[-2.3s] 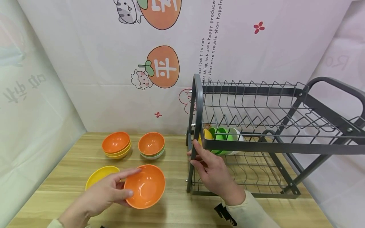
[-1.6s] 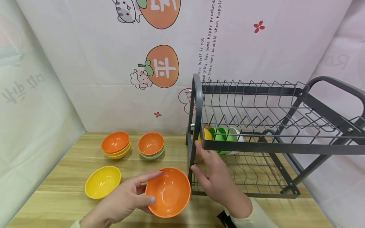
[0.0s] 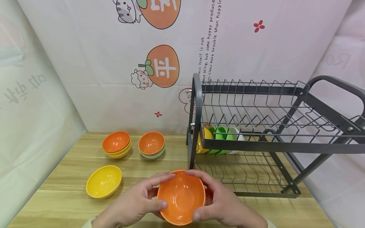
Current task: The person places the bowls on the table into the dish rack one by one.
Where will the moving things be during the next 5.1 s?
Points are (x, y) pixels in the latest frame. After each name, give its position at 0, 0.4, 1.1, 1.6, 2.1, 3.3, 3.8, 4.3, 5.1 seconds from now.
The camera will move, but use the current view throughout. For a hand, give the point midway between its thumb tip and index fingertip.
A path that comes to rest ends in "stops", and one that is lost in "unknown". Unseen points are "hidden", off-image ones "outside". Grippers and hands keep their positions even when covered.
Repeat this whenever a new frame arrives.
orange plastic bowl: (181, 198) (195, 195) (228, 182) (255, 157) (257, 143) (245, 138) stops
left hand: (177, 189) (185, 181) (195, 166) (196, 163) stops
right hand: (191, 191) (205, 187) (239, 173) (262, 155) (255, 146) (240, 139) (241, 142) (239, 141) (244, 143)

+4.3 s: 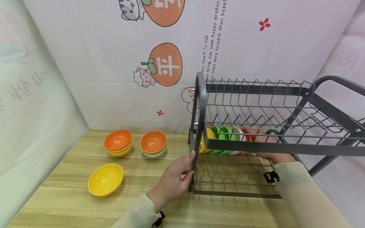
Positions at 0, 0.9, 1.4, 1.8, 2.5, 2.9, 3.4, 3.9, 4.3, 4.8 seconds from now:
left hand: (198, 162) (197, 162) (198, 162) (197, 162) (197, 162) (187, 160) (166, 163) (109, 159) (96, 173) (104, 178)
right hand: (241, 141) (247, 143) (246, 145) (223, 156) (201, 156) (199, 152) stops

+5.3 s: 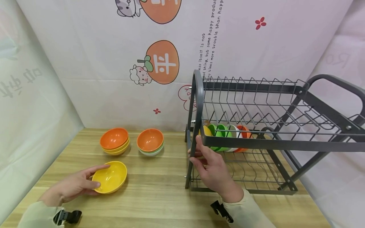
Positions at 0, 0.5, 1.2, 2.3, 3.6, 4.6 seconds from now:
yellow plastic bowl: (109, 177) (112, 177) (129, 180) (156, 183) (182, 188) (257, 157)
left hand: (110, 175) (112, 174) (127, 178) (154, 180) (174, 173) (196, 163)
right hand: (197, 150) (197, 150) (197, 150) (192, 170) (192, 185) (260, 160)

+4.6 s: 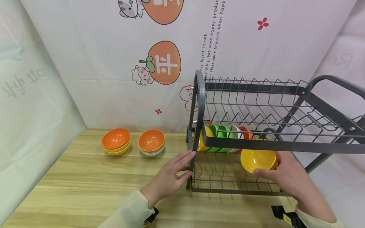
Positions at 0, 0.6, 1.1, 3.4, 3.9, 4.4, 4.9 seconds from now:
yellow plastic bowl: (259, 158) (261, 143) hidden (254, 138) stops
left hand: (198, 164) (199, 160) (197, 160) (196, 160) (196, 160) (191, 160) (157, 141)
right hand: (262, 161) (264, 141) unknown

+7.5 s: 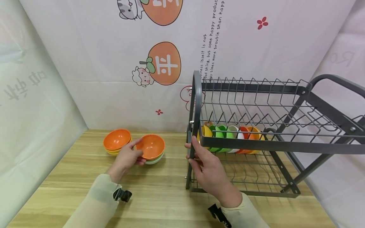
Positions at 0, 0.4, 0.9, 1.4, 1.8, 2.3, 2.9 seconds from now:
orange plastic bowl: (151, 147) (150, 146) (153, 154) (158, 160) (166, 169) (173, 177) (192, 183)
left hand: (146, 145) (145, 145) (148, 152) (153, 158) (161, 165) (168, 171) (176, 167)
right hand: (194, 149) (194, 149) (195, 150) (199, 158) (186, 172) (185, 173) (204, 177)

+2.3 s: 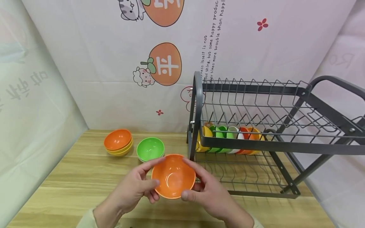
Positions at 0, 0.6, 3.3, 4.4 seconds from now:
orange plastic bowl: (173, 176) (192, 183) hidden (263, 137)
left hand: (168, 171) (176, 167) (197, 159) (197, 159)
right hand: (185, 173) (204, 177) unknown

